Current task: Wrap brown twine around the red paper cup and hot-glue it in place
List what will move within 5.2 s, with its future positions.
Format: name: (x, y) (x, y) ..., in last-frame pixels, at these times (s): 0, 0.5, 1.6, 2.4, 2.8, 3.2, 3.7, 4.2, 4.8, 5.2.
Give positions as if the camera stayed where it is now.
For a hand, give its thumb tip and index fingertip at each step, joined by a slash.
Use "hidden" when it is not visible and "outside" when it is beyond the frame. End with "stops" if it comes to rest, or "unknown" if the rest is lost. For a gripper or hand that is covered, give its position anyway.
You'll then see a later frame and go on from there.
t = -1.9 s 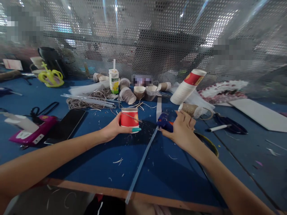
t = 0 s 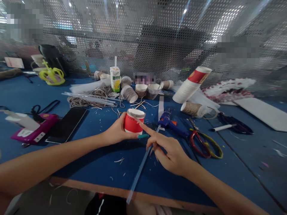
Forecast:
red paper cup with twine: (135, 122) (134, 122) (134, 125) (134, 126) (135, 126) (133, 128) (132, 128) (133, 127) (131, 126) (134, 128)
left hand: (142, 135)/(136, 118) (141, 136)/(137, 117) (138, 138)/(140, 119) (132, 137)/(139, 121) (129, 135)/(141, 122) (132, 136)/(141, 124) (127, 136)/(141, 125) (127, 134)/(142, 123) (130, 133)/(138, 121) (133, 136)/(140, 121)
right hand: (158, 148)/(150, 150) (166, 140)/(162, 149) (162, 145)/(155, 148) (165, 139)/(166, 139) (168, 134)/(171, 132) (160, 151)/(157, 148) (165, 144)/(166, 141) (170, 133)/(174, 130) (169, 134)/(168, 131) (163, 153)/(158, 150)

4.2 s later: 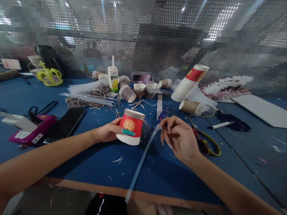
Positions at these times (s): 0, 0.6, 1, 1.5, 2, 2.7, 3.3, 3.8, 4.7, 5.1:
red paper cup with twine: (131, 127) (128, 126) (131, 127) (132, 127) (130, 127) (127, 123) (129, 119) (129, 119) (131, 124) (132, 126)
blue hot glue gun: (163, 116) (163, 116) (163, 116) (163, 116) (163, 116) (166, 122) (178, 110) hidden hidden (165, 132)
left hand: (125, 133)/(139, 122) (127, 132)/(136, 120) (130, 135)/(138, 120) (125, 133)/(139, 120) (121, 130)/(139, 120) (127, 130)/(136, 118) (127, 120)/(133, 115) (128, 120)/(134, 116) (134, 129)/(139, 120) (136, 132)/(140, 123)
right hand: (167, 131)/(171, 129) (166, 133)/(165, 129) (161, 151)/(155, 149) (162, 146)/(162, 139) (162, 147)/(159, 139) (167, 129)/(172, 121) (176, 114)/(174, 110) unknown

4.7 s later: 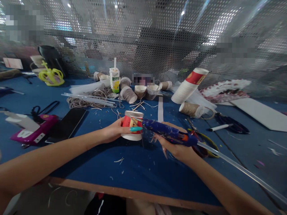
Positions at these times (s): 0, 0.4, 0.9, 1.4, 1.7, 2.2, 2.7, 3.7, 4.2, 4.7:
blue hot glue gun: hidden (167, 134) (167, 134) (168, 134) (168, 135) (169, 135) (169, 136) (171, 136) stops
left hand: (136, 130)/(140, 121) (138, 133)/(141, 124) (137, 136)/(141, 124) (137, 136)/(140, 123) (135, 136)/(140, 125) (131, 135)/(140, 122) (131, 139)/(139, 126) (130, 136)/(140, 123) (129, 137)/(140, 123) (127, 136)/(139, 123)

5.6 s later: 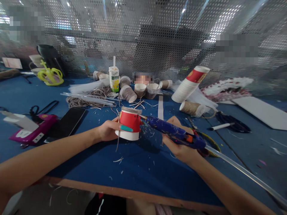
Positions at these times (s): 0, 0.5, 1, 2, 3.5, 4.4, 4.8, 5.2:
blue hot glue gun: (174, 131) (173, 121) (167, 119) (168, 121) stops
left hand: (123, 129)/(138, 118) (124, 124)/(136, 116) (134, 125)/(133, 116) (138, 136)/(133, 117) (138, 139)/(136, 118) (132, 136)/(137, 117) (126, 135)/(138, 120) (125, 135)/(140, 120)
right hand: (162, 132)/(167, 140) (162, 121)/(167, 126) (164, 122)/(173, 112) (155, 148)/(147, 144) (153, 145)/(153, 143) (156, 142)/(157, 141) (159, 142)/(161, 138) (163, 138)/(164, 136)

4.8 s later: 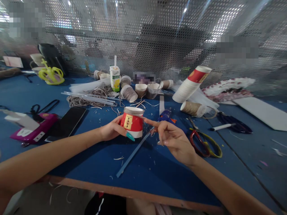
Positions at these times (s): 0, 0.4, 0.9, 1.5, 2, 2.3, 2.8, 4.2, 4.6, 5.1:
left hand: (127, 135)/(140, 120) (126, 135)/(141, 120) (129, 138)/(142, 121) (123, 136)/(141, 121) (124, 134)/(141, 119) (122, 122)/(139, 124) (130, 134)/(140, 120) (127, 135)/(141, 124) (124, 133)/(141, 124) (122, 126)/(137, 119)
right hand: (160, 142)/(162, 138) (164, 138)/(165, 136) (162, 145)/(161, 140) (168, 135)/(167, 134) (170, 131)/(170, 124) (164, 140)/(165, 135) (157, 149)/(157, 144) (175, 143)/(169, 136) (169, 138)/(166, 137) (167, 119)/(174, 113)

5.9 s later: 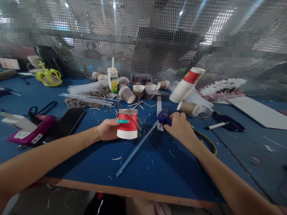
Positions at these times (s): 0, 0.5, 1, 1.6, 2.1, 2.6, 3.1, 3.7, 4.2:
red paper cup with twine: (128, 124) (127, 121) (132, 124) (134, 127) (133, 127) (133, 127) (132, 126) (131, 126) (130, 125)
blue hot glue gun: (165, 119) (173, 112) (168, 127) (163, 129) (163, 130) (163, 130) (164, 130) (166, 130) (168, 130)
left hand: (120, 123)/(136, 119) (127, 126)/(135, 119) (129, 127)/(138, 119) (133, 131)/(141, 121) (131, 132)/(141, 119) (131, 132)/(141, 122) (127, 131)/(140, 121) (123, 129)/(138, 119) (121, 128)/(138, 119)
right hand: (166, 124)/(169, 117) (173, 114)/(168, 120) (152, 130)/(158, 142) (154, 132)/(160, 141) (154, 134)/(159, 142) (153, 134)/(160, 143) (155, 134)/(160, 144) (157, 134)/(160, 146) (159, 132)/(161, 147)

